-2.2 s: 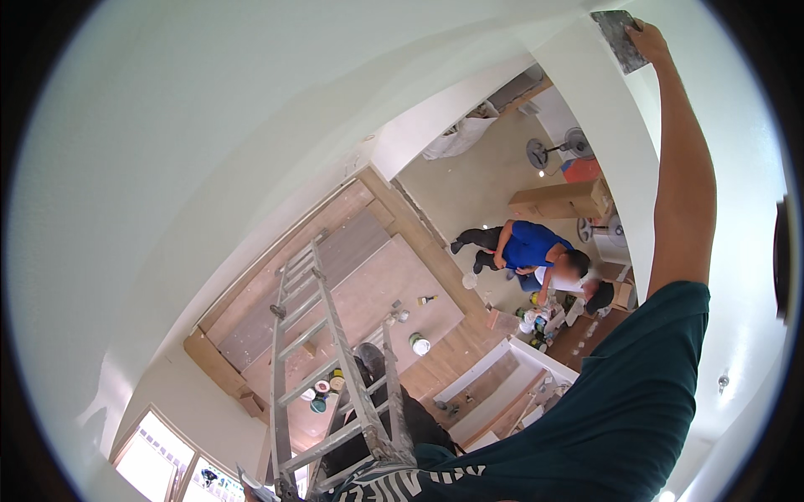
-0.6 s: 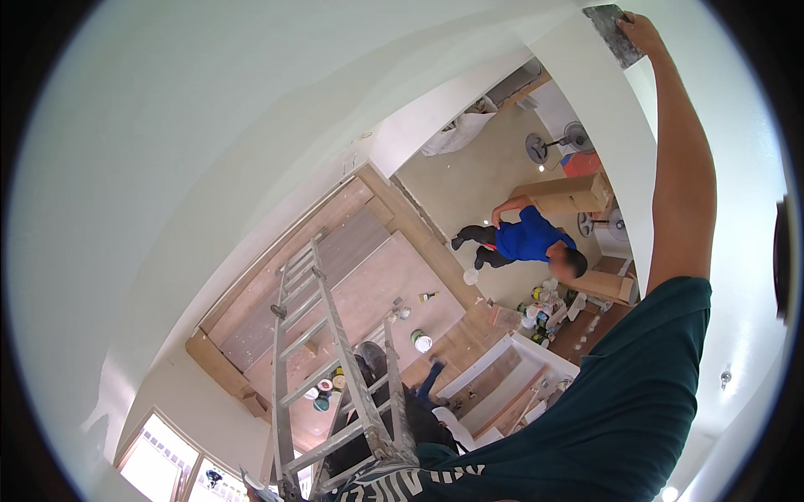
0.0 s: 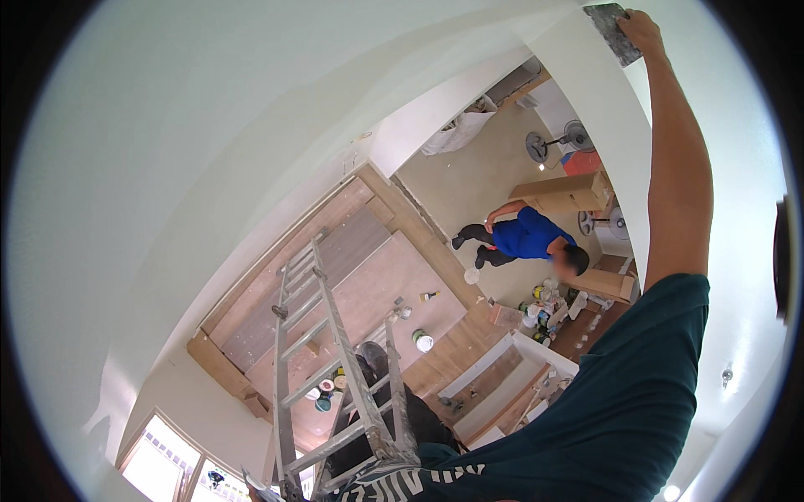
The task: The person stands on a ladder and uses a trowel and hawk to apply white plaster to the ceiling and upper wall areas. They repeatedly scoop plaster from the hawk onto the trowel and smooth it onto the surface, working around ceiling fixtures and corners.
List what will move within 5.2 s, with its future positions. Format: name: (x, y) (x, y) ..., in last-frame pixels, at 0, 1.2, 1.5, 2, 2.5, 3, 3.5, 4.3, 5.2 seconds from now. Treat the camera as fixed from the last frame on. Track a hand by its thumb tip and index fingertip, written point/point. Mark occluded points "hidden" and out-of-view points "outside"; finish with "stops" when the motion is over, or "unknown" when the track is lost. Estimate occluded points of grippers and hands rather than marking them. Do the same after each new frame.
metal scraper blade with plaster-coated edge (trowel): (613, 34) (561, 241) (578, 337) (455, 343) (656, 69) (597, 7) (599, 20) (389, 325) (562, 65)
metal plate with a blob of white plaster (hawk): (260, 489) (284, 402) (355, 367) (375, 349) (266, 377) (264, 415) (264, 419) (311, 353) (272, 395)
left hand: (252, 484)/(245, 471) (257, 398)/(269, 385) (311, 355)/(330, 335) (324, 334)/(337, 309) (233, 375)/(242, 353) (239, 410)/(246, 397) (241, 415)/(248, 401) (280, 347)/(297, 329) (243, 389)/(250, 370)
right hand: (618, 16)/(624, 13) (591, 263)/(573, 225) (555, 349)/(533, 290) (423, 348)/(426, 322) (665, 81)/(655, 60) (623, 13)/(603, 1) (622, 32)/(603, 22) (437, 341)/(412, 328) (564, 68)/(564, 77)

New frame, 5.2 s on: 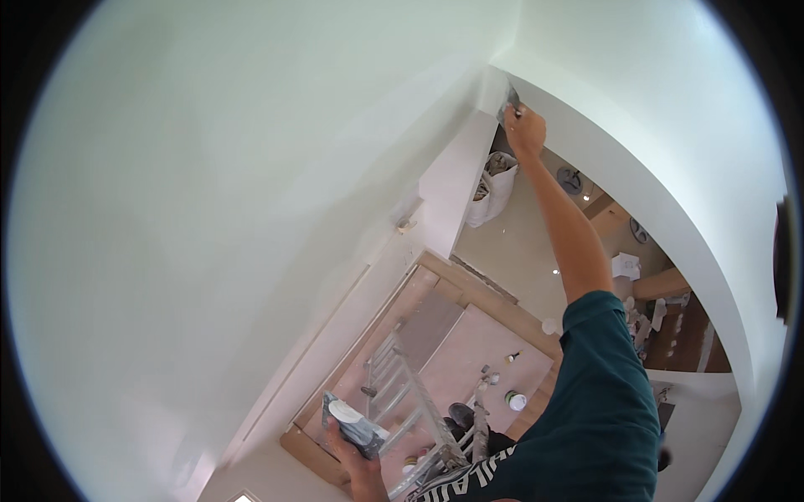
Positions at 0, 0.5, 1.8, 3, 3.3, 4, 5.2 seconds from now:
metal scraper blade with plaster-coated edge (trowel): (509, 105) (490, 74) (517, 110) (500, 111) (496, 81) (532, 104) (425, 383)
metal plate with a blob of white plaster (hawk): (354, 425) (353, 423) (359, 420) (353, 419) (356, 424) (356, 430) (411, 496)
left hand: (329, 419)/(336, 407) (327, 416)/(334, 405) (331, 412)/(340, 399) (325, 416)/(334, 402) (329, 420)/(335, 407) (327, 426)/(335, 412) (375, 492)/(383, 471)
right hand: (510, 107)/(517, 113) (489, 84)/(492, 84) (516, 120)/(523, 128) (498, 104)/(508, 108) (496, 84)/(504, 91) (530, 99)/(540, 106) (453, 400)/(445, 401)

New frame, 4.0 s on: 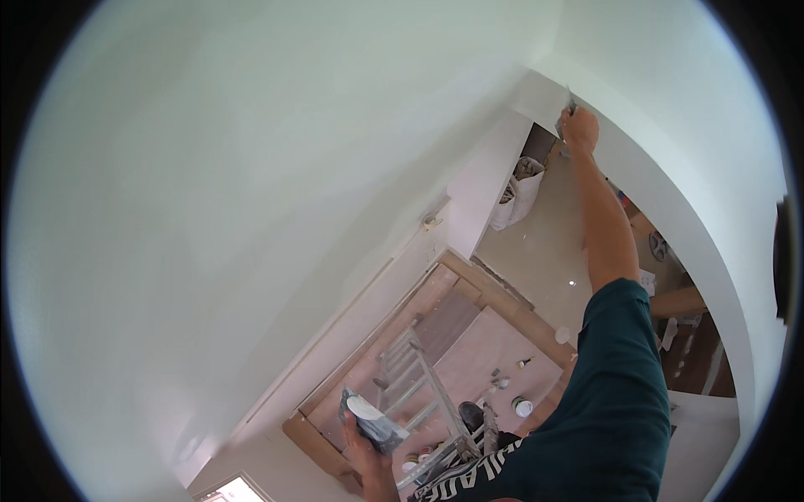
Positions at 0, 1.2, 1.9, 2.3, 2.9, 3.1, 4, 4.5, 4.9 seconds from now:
metal scraper blade with plaster-coated edge (trowel): (567, 114) (450, 377) outside stops
metal plate with a blob of white plaster (hawk): (373, 422) (427, 489) outside outside outside outside stops
left hand: (345, 415)/(353, 402) (391, 485)/(401, 463) outside outside outside outside outside/(334, 499) outside/(344, 498) outside/(342, 501)
right hand: (565, 110)/(573, 117) (476, 395)/(467, 396) (449, 424)/(451, 414) (456, 409)/(461, 401) (437, 395)/(446, 391) (436, 397)/(444, 394) (428, 398)/(438, 392) (444, 375)/(429, 351) (446, 376)/(423, 345)

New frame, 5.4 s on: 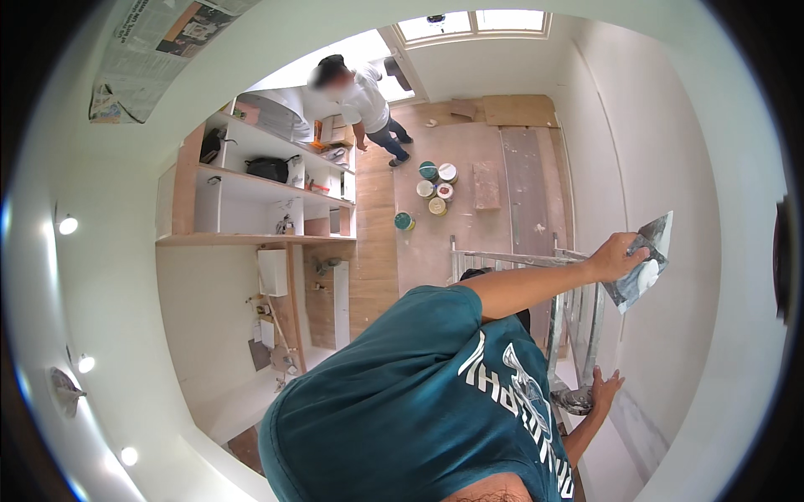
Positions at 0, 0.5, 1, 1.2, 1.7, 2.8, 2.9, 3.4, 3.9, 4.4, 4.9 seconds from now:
right hand: (596, 368)/(619, 370) (595, 366)/(619, 368) (594, 367)/(615, 370) (595, 366)/(615, 369) (588, 369)/(610, 371) (585, 364)/(609, 371) (583, 365)/(606, 371) (582, 375)/(608, 380) (579, 385)/(605, 390) stops

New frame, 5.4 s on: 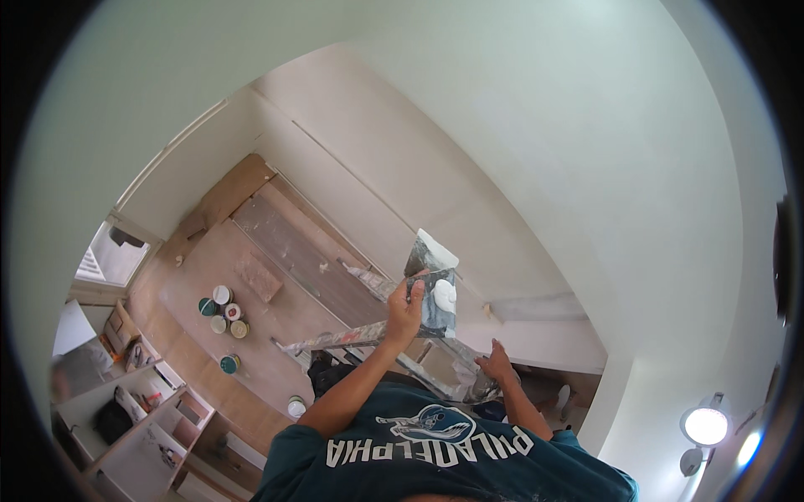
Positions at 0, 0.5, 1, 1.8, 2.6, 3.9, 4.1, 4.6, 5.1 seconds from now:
metal scraper blade with plaster-coated edge (trowel): (430, 254) (423, 257) (442, 253) (450, 260) (436, 225) (489, 273) (496, 305) (513, 318) (496, 323)
metal plate with a blob of white plaster (hawk): (436, 304) (425, 302) (431, 307) (432, 305) (390, 273) (469, 335) (477, 356) (459, 338) (460, 340)
left hand: (420, 282)/(425, 274) (409, 278)/(413, 275) (429, 278)/(432, 269) (433, 277)/(435, 267) (411, 243)/(413, 230) (464, 313)/(475, 286) (478, 329)/(493, 314) (455, 311)/(470, 315) (462, 310)/(473, 317)
right hand: (473, 361)/(493, 340) (466, 358)/(480, 347) (461, 359)/(470, 355) (473, 356)/(475, 350) (480, 346)/(482, 347) (478, 333)/(476, 323) (495, 328)/(485, 313) (508, 328)/(504, 314) (492, 331)/(494, 320)

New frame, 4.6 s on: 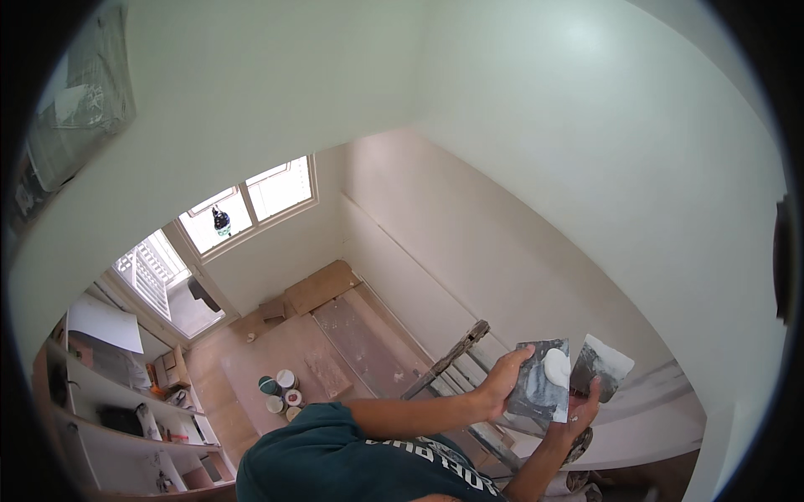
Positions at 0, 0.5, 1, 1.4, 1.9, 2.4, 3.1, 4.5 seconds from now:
metal scraper blade with plaster-coated edge (trowel): (601, 368) (582, 383) (572, 382) (566, 388) (596, 394) (602, 397) (597, 415) (601, 332)
metal plate with a blob of white plaster (hawk): (538, 384) (539, 383) (539, 376) (550, 374) (540, 336) (541, 334) (541, 332) (573, 380)
left hand: (532, 347)/(551, 356) (541, 343)/(554, 356) (536, 341)/(550, 352) (545, 341)/(558, 347) (518, 305)/(536, 305) (519, 310)/(532, 308) (520, 312)/(532, 307) (552, 330)/(570, 323)
right hand: (596, 379)/(591, 367) (578, 391)/(580, 382) (571, 396)/(572, 387) (555, 403)/(552, 394) (593, 409)/(595, 397) (597, 413)/(608, 403) (603, 425)/(616, 416) (601, 357)/(594, 348)

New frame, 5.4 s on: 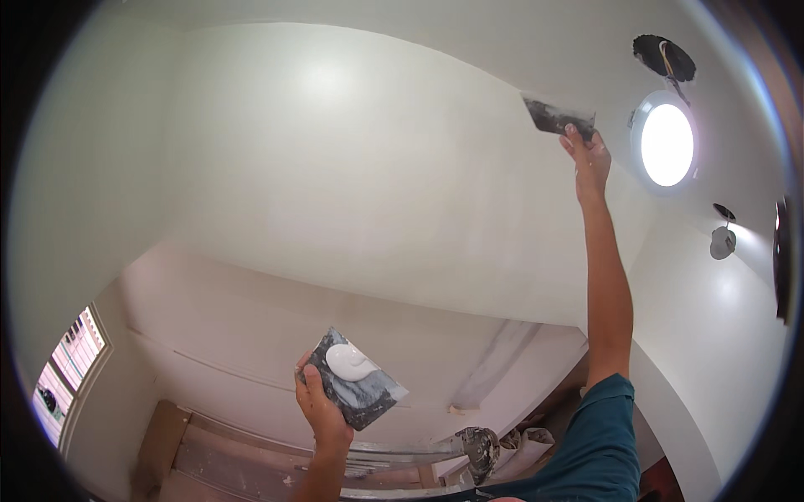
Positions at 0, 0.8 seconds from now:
metal scraper blade with plaster-coated edge (trowel): (558, 117) (558, 38)
right hand: (570, 131)/(578, 128) (571, 58)/(591, 60)

